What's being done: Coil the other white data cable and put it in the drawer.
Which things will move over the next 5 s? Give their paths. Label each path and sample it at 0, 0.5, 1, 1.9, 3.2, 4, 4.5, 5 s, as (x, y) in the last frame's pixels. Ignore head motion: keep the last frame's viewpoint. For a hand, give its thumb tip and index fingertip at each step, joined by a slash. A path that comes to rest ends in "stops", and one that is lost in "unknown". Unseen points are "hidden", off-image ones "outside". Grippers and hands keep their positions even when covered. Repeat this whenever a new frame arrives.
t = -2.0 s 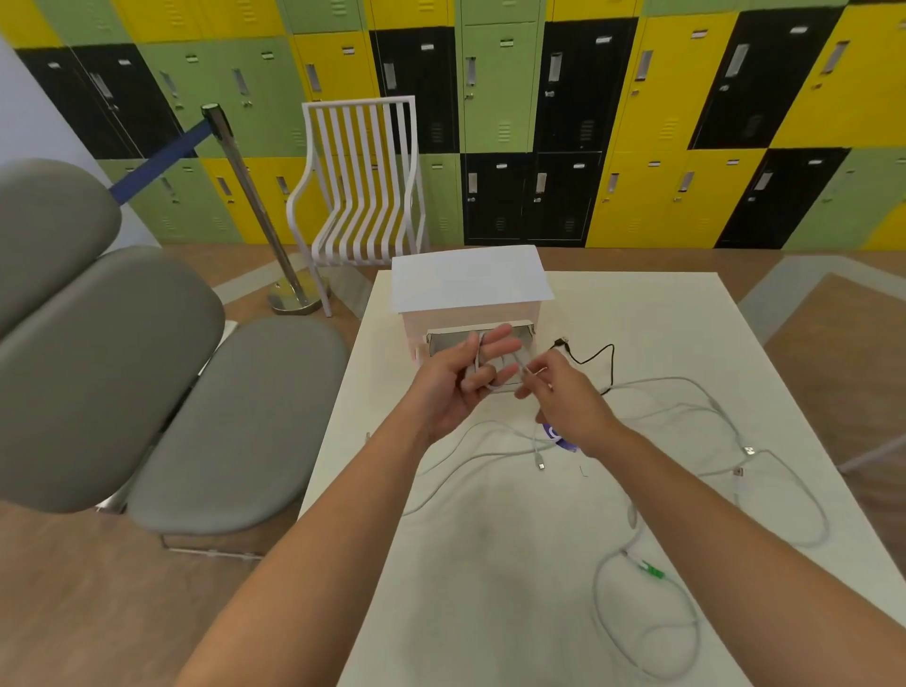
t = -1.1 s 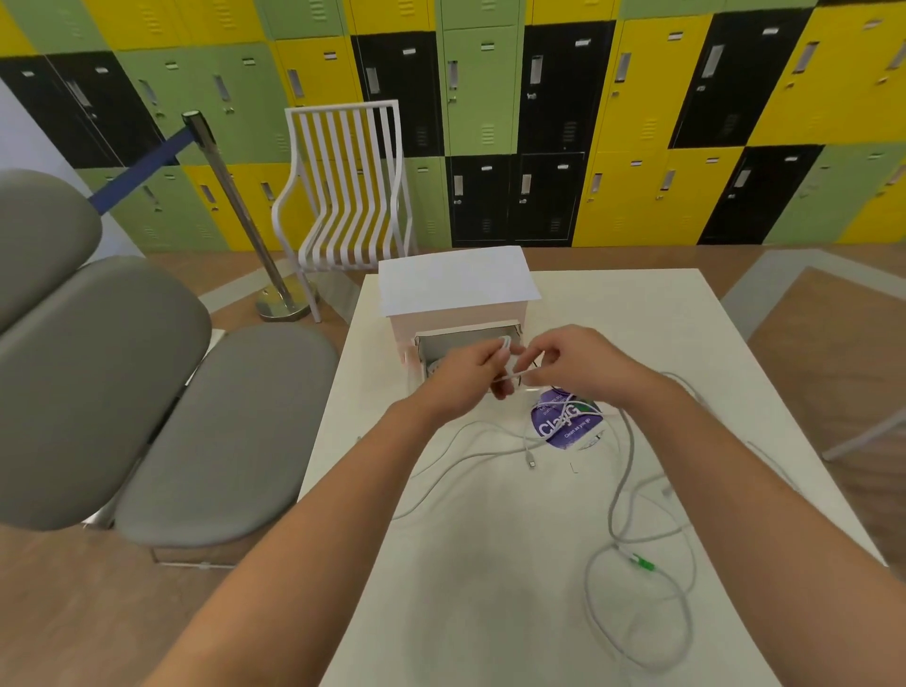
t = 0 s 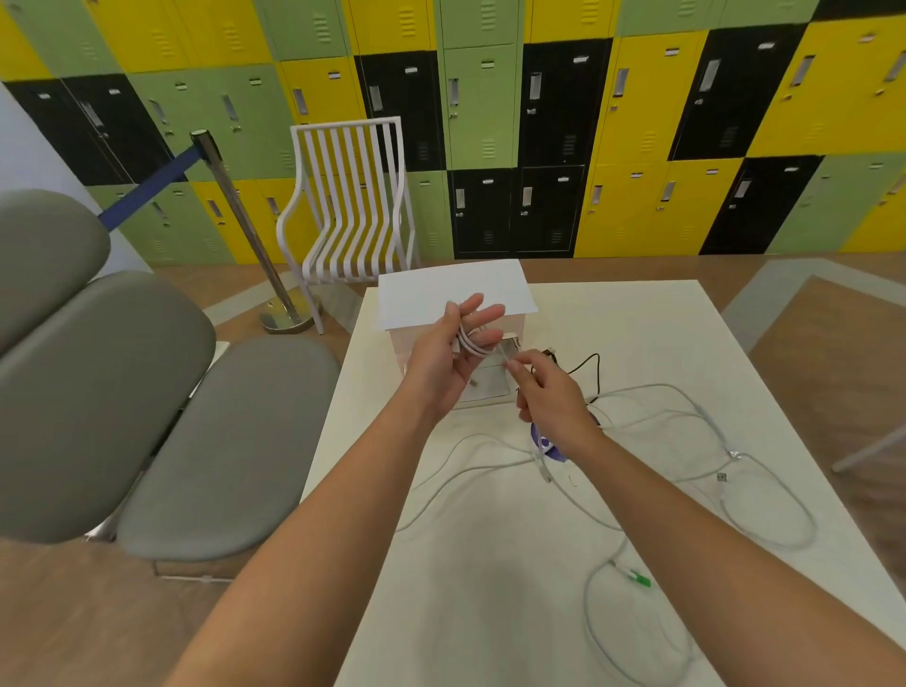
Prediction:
white data cable: (480, 346) (498, 354) (504, 365) (506, 365) (519, 372) (515, 370) (507, 354) (493, 332)
left hand: (454, 305)/(486, 300) (497, 317)/(514, 327) (491, 350)/(507, 379) (477, 326)/(514, 337) (493, 337)/(510, 353) (507, 369)/(506, 360) (482, 351)/(487, 345) (469, 335)/(480, 334)
right hand: (514, 361)/(506, 362) (507, 379)/(508, 377) (520, 340)/(524, 339) (532, 373)/(509, 371) (535, 358)/(529, 375) (533, 353)/(525, 371) (534, 364)/(526, 353) (569, 455)/(560, 443)

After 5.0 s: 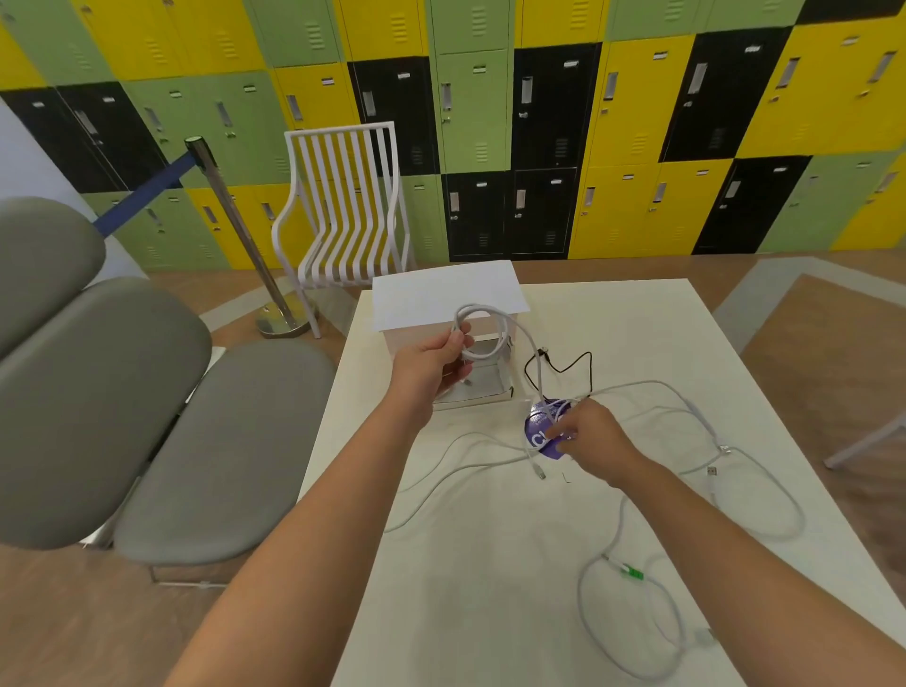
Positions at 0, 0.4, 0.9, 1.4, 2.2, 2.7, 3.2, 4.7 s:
white data cable: (484, 331) (499, 348) (518, 359) (514, 361) (493, 334) (487, 324) (501, 337) (492, 370)
left hand: (460, 334)/(472, 333) (478, 353)/(489, 351) (499, 361)/(507, 361) (496, 357)/(496, 352) (465, 330)/(466, 326) (462, 324)/(465, 317) (479, 339)/(484, 333) (488, 376)/(481, 375)
right hand: (561, 451)/(552, 440) (579, 372)/(571, 363) (568, 369)/(559, 354) (517, 354)/(510, 360) (511, 450)/(507, 430) (536, 470)/(516, 450) (510, 367)/(504, 388) (519, 362)/(506, 376)

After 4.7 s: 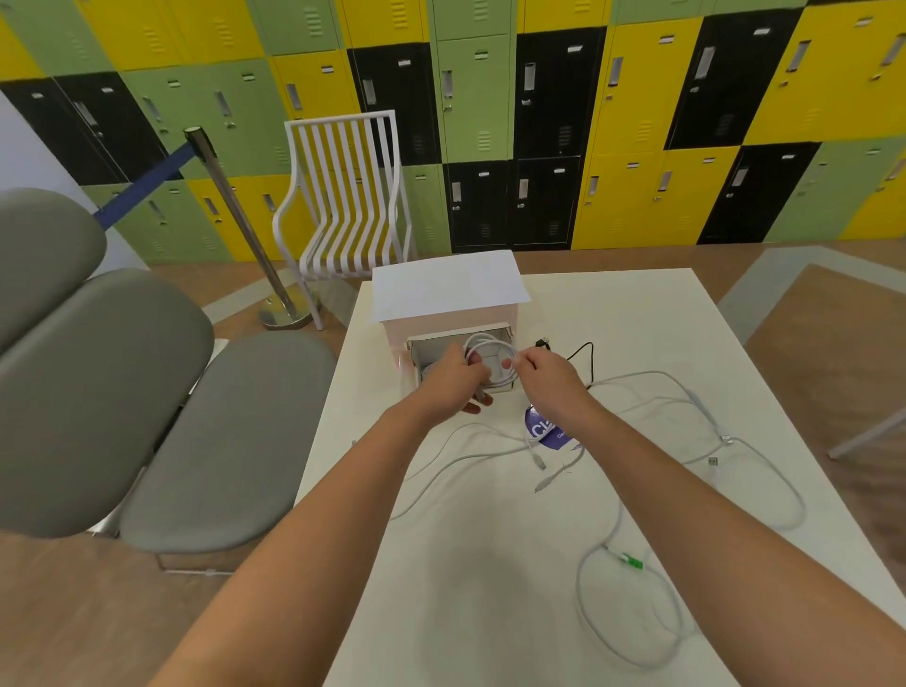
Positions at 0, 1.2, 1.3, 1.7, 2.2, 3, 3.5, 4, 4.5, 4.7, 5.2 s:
white data cable: (491, 360) (475, 324) (472, 321) (485, 333) (494, 340) (501, 331) (491, 336) (496, 326) (494, 348) (487, 338) (476, 335)
left hand: (487, 366)/(481, 365) (460, 338)/(468, 334) (457, 336)/(465, 332) (473, 348)/(474, 349) (484, 355)/(481, 360) (484, 333)/(480, 337) (474, 334)/(466, 339) (490, 337)/(477, 340) (485, 324)/(493, 347) (464, 315)/(473, 329) (449, 307)/(456, 310)
right hand: (518, 352)/(505, 366) (525, 406)/(524, 399) (532, 423)/(532, 413) (531, 368)/(533, 361) (525, 344)/(517, 338) (497, 373)/(498, 356) (517, 414)/(494, 383) (517, 333)/(516, 341) (505, 340)/(513, 342) (498, 344)/(510, 351) (491, 391)/(504, 391)

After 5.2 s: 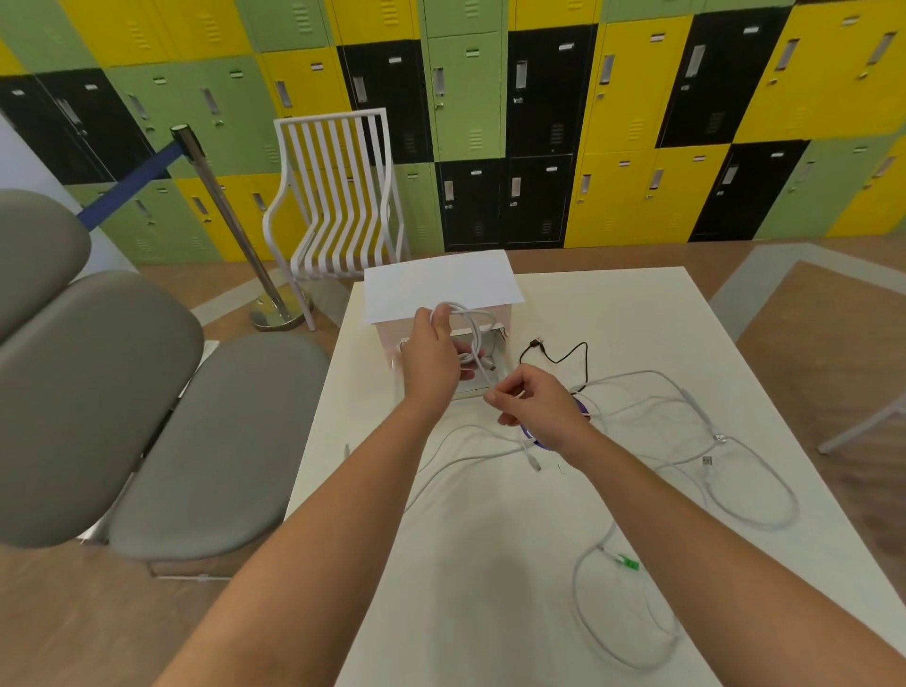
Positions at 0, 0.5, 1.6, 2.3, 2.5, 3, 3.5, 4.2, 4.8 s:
white data cable: (470, 337) (478, 342) (498, 341) (481, 331) (483, 341) (480, 353) (494, 370) (477, 371) (500, 375)
left hand: (442, 309)/(449, 312) (457, 315)/(468, 323) (480, 313)/(487, 322) (454, 309)/(470, 330) (453, 323)/(477, 343) (477, 320)/(481, 338) (475, 345)/(500, 354) (484, 342)/(491, 350) (494, 350)/(498, 354)
right hand: (486, 393)/(499, 394) (507, 317)/(503, 318) (491, 353)/(488, 352) (489, 355)/(485, 374) (501, 352)/(499, 357) (498, 351)/(495, 340) (511, 345)/(493, 343) (530, 345)/(531, 335) (552, 338)/(540, 331)

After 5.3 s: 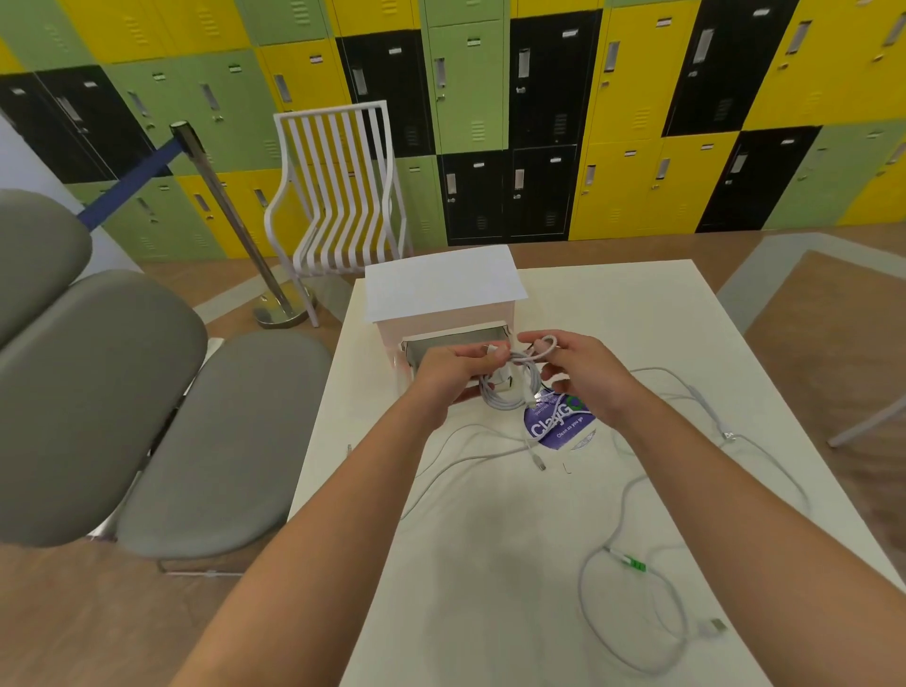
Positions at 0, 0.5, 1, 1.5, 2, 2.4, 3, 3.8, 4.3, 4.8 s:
white data cable: (510, 380) (508, 375) (498, 359) (497, 365) (504, 365) (493, 352) (493, 333) (501, 339) (501, 339) (509, 340)
left hand: (509, 351)/(509, 350) (506, 348)/(502, 345) (489, 333)/(485, 327) (479, 344)/(481, 339) (496, 357)/(499, 346) (473, 341)/(475, 331) (469, 325)/(470, 306) (486, 344)/(476, 339) stops
right hand: (541, 346)/(520, 342) (514, 387)/(509, 367) (508, 390)/(504, 396) (518, 360)/(521, 391) (518, 366)/(511, 364) (521, 387)/(523, 390) (521, 353)/(517, 363) (529, 346)/(524, 340) (529, 342)/(521, 339) (510, 347)/(513, 340)

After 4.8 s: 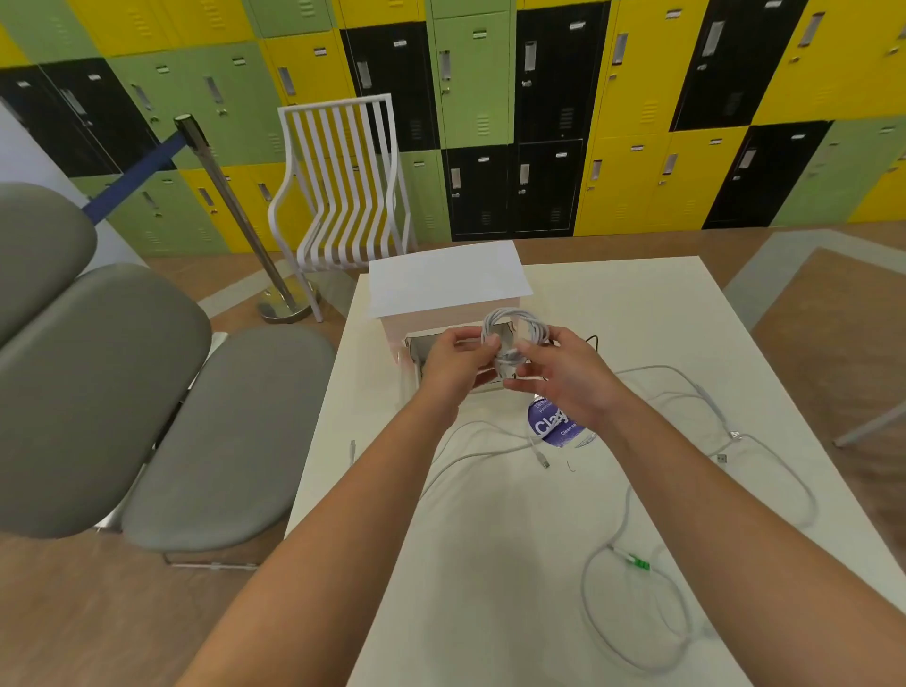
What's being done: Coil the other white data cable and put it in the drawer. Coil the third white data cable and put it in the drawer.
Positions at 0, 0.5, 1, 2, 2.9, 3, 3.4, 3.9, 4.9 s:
white data cable: (514, 337) (501, 355) (497, 357) (484, 361) (443, 365) (443, 367) stops
white data cable: (469, 455) (469, 455) (469, 455) (469, 455) (469, 455) (469, 455) (469, 455) (469, 455) (484, 402)
left hand: (498, 342)/(487, 334) (494, 328)/(486, 343) (491, 334)/(488, 348) (466, 353)/(481, 362) (435, 375)/(416, 371) (430, 376)/(414, 376) (427, 383)/(416, 383) (420, 393)/(420, 402) (400, 369)/(412, 395)
right hand: (515, 344)/(518, 336) (500, 355)/(501, 342) (489, 376)/(498, 378) (493, 366)/(495, 365) (452, 360)/(460, 358) (449, 362)/(455, 360) (453, 374)/(457, 373) (444, 388)/(441, 387) (473, 348)/(474, 351)

